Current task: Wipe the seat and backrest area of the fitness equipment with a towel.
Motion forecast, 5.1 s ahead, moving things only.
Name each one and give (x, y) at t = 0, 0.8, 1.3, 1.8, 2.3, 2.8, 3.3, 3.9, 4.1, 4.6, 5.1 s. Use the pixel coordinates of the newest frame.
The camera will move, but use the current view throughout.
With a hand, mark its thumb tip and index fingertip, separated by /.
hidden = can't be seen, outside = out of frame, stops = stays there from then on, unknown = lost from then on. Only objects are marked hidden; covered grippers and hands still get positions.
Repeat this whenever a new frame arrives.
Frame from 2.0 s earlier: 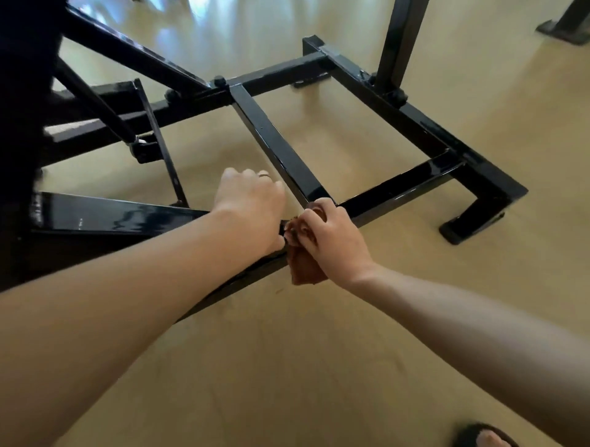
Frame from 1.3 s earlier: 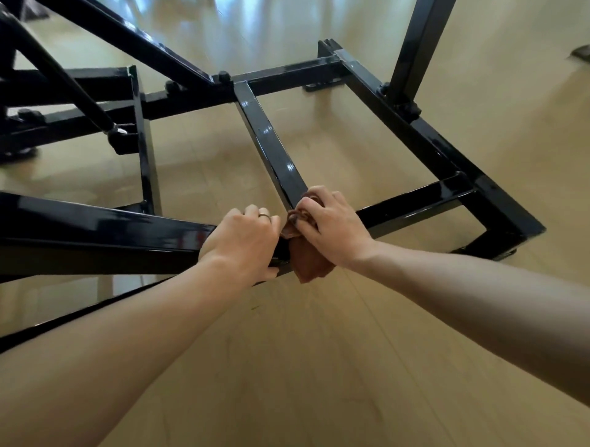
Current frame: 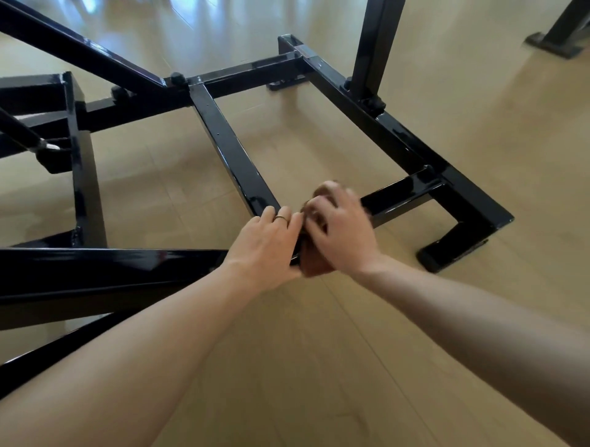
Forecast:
brown towel: (318, 241) (345, 223) (408, 193) (466, 219) (407, 160) (374, 137) (420, 158) (278, 217) (267, 210) (231, 163) (262, 212)
left hand: (309, 262)/(292, 223) (308, 258)/(290, 230) (337, 247)/(316, 220) (346, 239)/(328, 219) (344, 241)/(327, 222) (342, 242)/(327, 223) (316, 248)/(303, 225) (274, 269)/(225, 253) (274, 268)/(227, 255) (272, 265)/(228, 254) (270, 266)/(224, 250)
right hand: (309, 217)/(314, 211) (332, 207)/(336, 201) (397, 179)/(402, 168) (467, 200)/(477, 196) (397, 138)/(410, 127) (366, 114)/(376, 101) (422, 144)/(436, 140) (268, 205)/(275, 203) (256, 193)/(262, 188) (226, 144)/(227, 133) (254, 198)/(261, 194)

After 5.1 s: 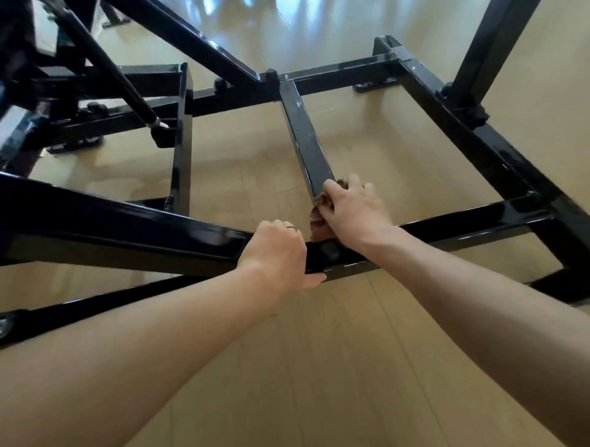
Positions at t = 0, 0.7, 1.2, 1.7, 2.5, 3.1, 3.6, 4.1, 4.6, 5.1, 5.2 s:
brown towel: (326, 212) (177, 223) (183, 224) (193, 223) hidden outside outside outside outside outside outside
left hand: (325, 267)/(283, 241) (157, 275)/(144, 283) (165, 228)/(161, 229) (161, 225)/(153, 235) outside outside outside outside outside outside outside
right hand: (321, 197)/(329, 194) (165, 170)/(168, 181) (175, 192)/(173, 189) (181, 204)/(181, 202) unknown

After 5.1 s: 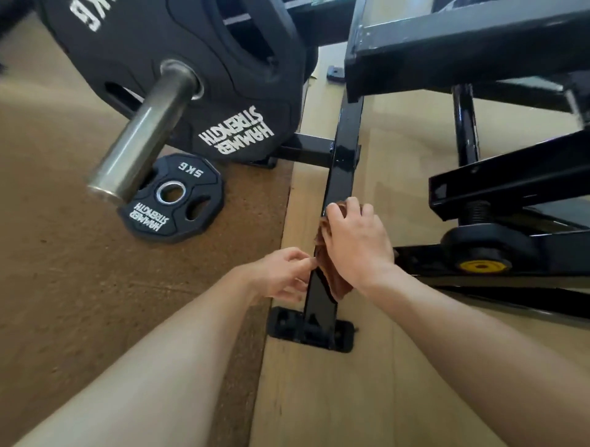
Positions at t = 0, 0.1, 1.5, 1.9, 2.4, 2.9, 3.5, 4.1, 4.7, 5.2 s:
brown towel: (332, 253) (331, 232) (314, 247) (317, 252) (330, 188) (330, 180) (324, 208) (330, 133) (331, 158) (312, 218)
left hand: (318, 256)/(313, 261) (318, 256)/(313, 261) (286, 249)/(310, 275) (303, 233)/(321, 239) (336, 281)/(319, 244) (333, 280)/(318, 246) (332, 282)/(320, 239) (332, 280)/(318, 244) (332, 280)/(318, 242) (331, 245)/(326, 242)
right hand: (328, 224)/(333, 208) (326, 208)/(328, 195) (304, 246)/(312, 219) (315, 232)/(323, 213) (326, 176)/(333, 156) (328, 163)/(335, 147) (318, 197)/(321, 175) (322, 140)/(331, 119) (320, 158)/(328, 131) (315, 189)/(321, 177)

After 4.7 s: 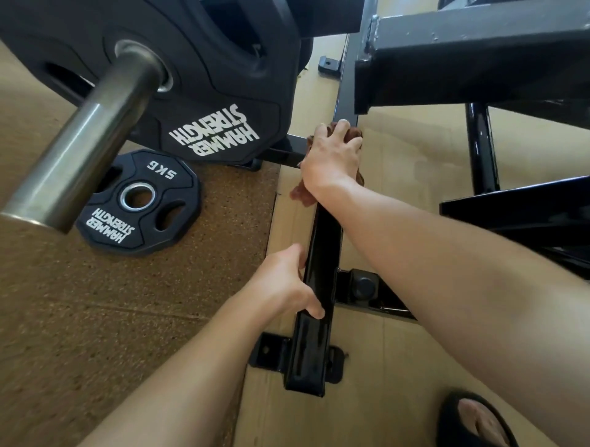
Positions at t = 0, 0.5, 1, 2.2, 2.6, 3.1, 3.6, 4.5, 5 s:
brown towel: (323, 166) (303, 242) (511, 63) (543, 3) outside outside outside outside outside
left hand: (324, 313)/(307, 265) (326, 283)/(319, 274) outside outside outside outside outside outside outside
right hand: (310, 165)/(321, 135) (307, 209)/(314, 192) outside outside outside outside unknown

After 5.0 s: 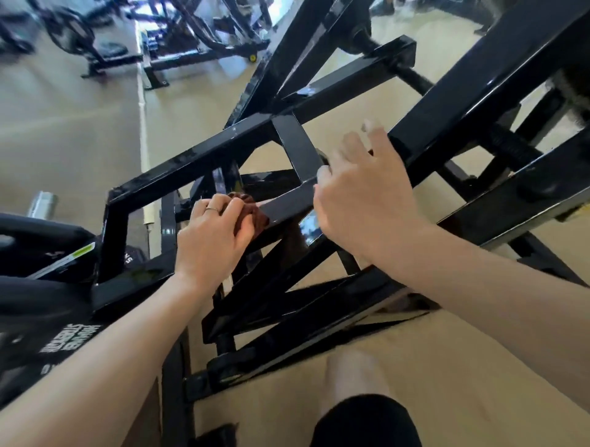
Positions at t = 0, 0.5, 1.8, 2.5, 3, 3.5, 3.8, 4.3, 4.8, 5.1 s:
brown towel: (246, 216) (295, 185) (364, 144) (458, 103) (422, 122) (387, 140) (307, 160) (318, 132) (303, 113) (324, 154)
left hand: (248, 215)/(239, 210) (305, 193)/(301, 187) (354, 180)/(374, 162) (450, 126)/(469, 110) unknown
right hand: (321, 180)/(346, 187) (328, 168)/(349, 185) (328, 152)/(351, 173) (335, 154)/(347, 180) (401, 138)/(409, 129) (389, 103)/(405, 137) (317, 152)/(339, 182) (319, 143)/(344, 185) (322, 141)/(345, 181) (318, 139)/(341, 178)

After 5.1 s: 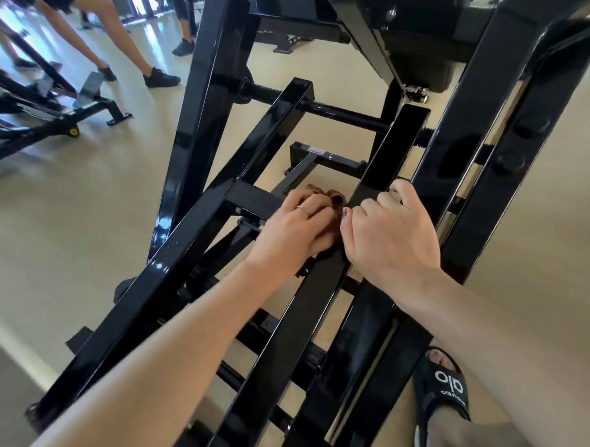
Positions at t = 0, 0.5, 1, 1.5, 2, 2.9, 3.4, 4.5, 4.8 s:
brown towel: (324, 210) (315, 209) (238, 172) (296, 116) (279, 130) (222, 195) (232, 185) (148, 284) (71, 377)
left hand: (333, 232)/(329, 222) (319, 227)/(315, 218) (240, 183)/(235, 174) (297, 110)/(295, 94) (282, 128)/(281, 111) (219, 200)/(223, 190) (234, 190)/(236, 182) (156, 296)/(149, 274) (82, 393)/(72, 371)
right hand: (347, 204)/(369, 226) (348, 205)/(372, 228) (273, 201)/(289, 199) (275, 187)/(286, 212) (282, 183)/(283, 197) (276, 189)/(289, 204) (273, 194)/(288, 211) (275, 188)/(296, 212) (275, 190)/(296, 204)

